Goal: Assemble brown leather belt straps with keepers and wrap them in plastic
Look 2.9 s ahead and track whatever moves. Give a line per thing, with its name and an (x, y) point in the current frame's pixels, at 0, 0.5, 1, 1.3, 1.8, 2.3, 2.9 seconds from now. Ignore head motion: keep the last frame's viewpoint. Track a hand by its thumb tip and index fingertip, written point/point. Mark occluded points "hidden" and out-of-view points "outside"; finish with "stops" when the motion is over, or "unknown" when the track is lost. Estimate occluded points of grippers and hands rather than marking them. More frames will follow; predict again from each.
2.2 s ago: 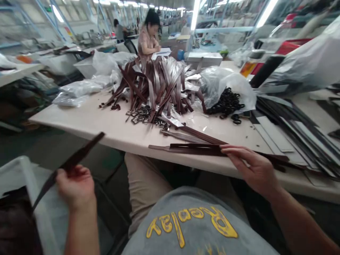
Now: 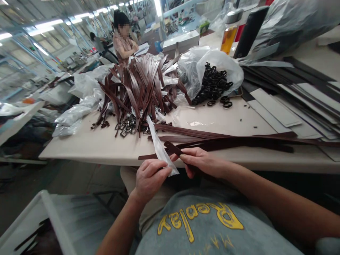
brown leather strap: (186, 161) (181, 158) (183, 156) (183, 160) (195, 168) (216, 191) (223, 196)
clear plastic sleeve: (159, 147) (160, 148) (166, 146) (164, 149) (161, 157) (166, 154) (170, 149)
left hand: (168, 168)/(171, 171) (163, 176)/(163, 180) (170, 182)/(165, 188) (170, 170)/(177, 173) (171, 181)/(170, 185) (185, 176)/(185, 177) (193, 167)/(192, 167)
right hand: (178, 156)/(171, 161) (169, 155)/(170, 160) (174, 156)/(172, 161) (175, 162)/(176, 168) (183, 162)/(183, 171) (206, 190)/(221, 205) (217, 198)/(231, 214)

